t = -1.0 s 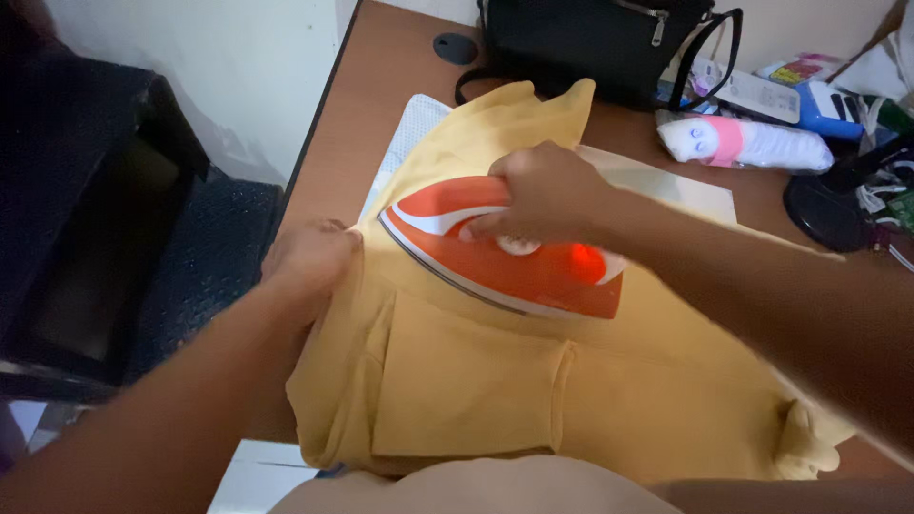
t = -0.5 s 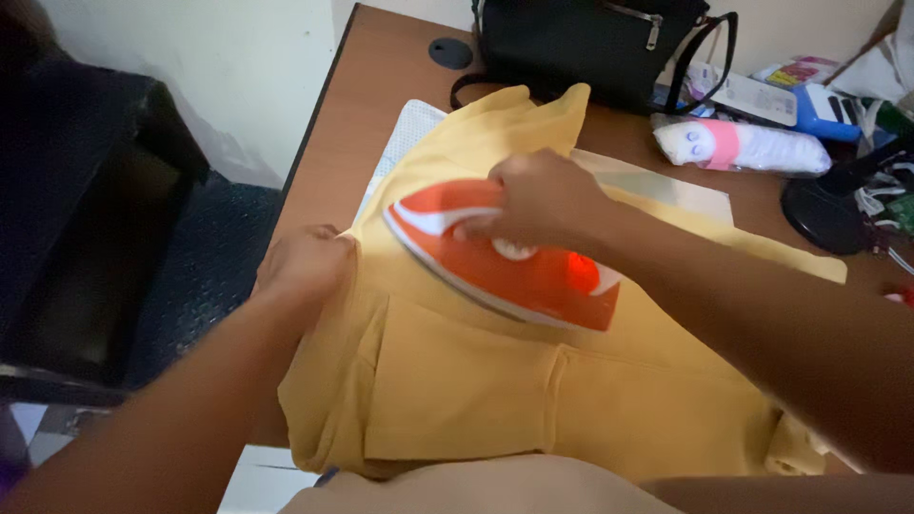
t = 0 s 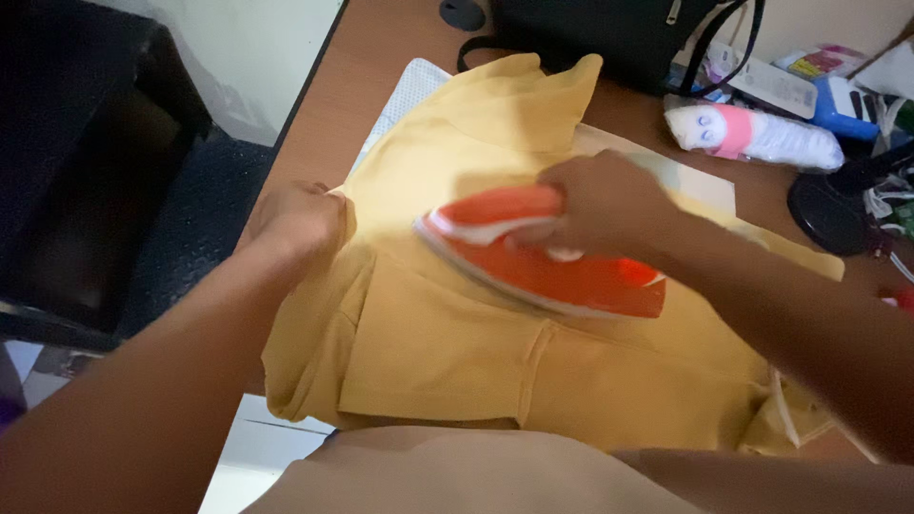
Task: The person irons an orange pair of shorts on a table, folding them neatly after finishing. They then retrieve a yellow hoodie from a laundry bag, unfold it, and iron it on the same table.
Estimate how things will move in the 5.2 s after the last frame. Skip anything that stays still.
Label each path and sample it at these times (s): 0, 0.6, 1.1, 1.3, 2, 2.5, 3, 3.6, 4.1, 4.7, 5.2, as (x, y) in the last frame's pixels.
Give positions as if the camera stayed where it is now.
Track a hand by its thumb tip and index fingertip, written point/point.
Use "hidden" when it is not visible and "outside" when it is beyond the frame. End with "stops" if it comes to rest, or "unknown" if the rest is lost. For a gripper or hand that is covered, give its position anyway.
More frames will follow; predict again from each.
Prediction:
orange and white corded iron: (550, 257) (520, 176) (572, 252) (673, 296) (685, 236) (675, 204) (693, 217) (693, 217) (693, 217) (693, 217) (670, 319)
yellow hoodie: (514, 317) (523, 300) (520, 302) (514, 287) (535, 294) (535, 294) (543, 300) (601, 336) (664, 363) (642, 345) (642, 345)
left hand: (342, 203)/(341, 213) (345, 197)/(344, 205) (342, 206)/(340, 213) (337, 200)/(329, 205) (467, 249)/(418, 199) (471, 249)/(422, 199) (486, 263)/(442, 205) (753, 490)/(781, 472) outside/(838, 512) (650, 374)/(624, 297) (453, 299)/(384, 252)
right hand: (513, 248)/(558, 229) (482, 151)/(530, 128) (547, 242)/(587, 220) (661, 297)/(687, 265) (664, 226)/(688, 194) (654, 186)/(677, 141) (759, 426)/(779, 389) outside outside/(856, 480) (807, 198)/(836, 152) (675, 301)/(662, 256)

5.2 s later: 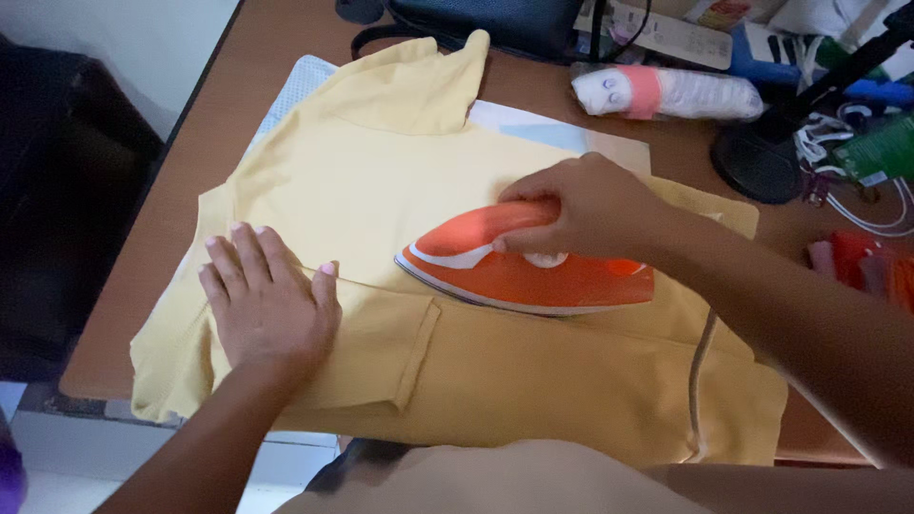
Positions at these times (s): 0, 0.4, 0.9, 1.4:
orange and white corded iron: (531, 263) (601, 200) (586, 384) (652, 367)
yellow hoodie: (428, 293) (428, 293) (428, 293) (422, 248)
left hand: (324, 264)/(255, 226) (334, 267)/(272, 225) (335, 262)/(291, 210) (291, 154)/(250, 119)
right hand: (508, 239)/(507, 200) (568, 159)/(595, 147) (571, 379)/(587, 318) (640, 213)/(650, 201)

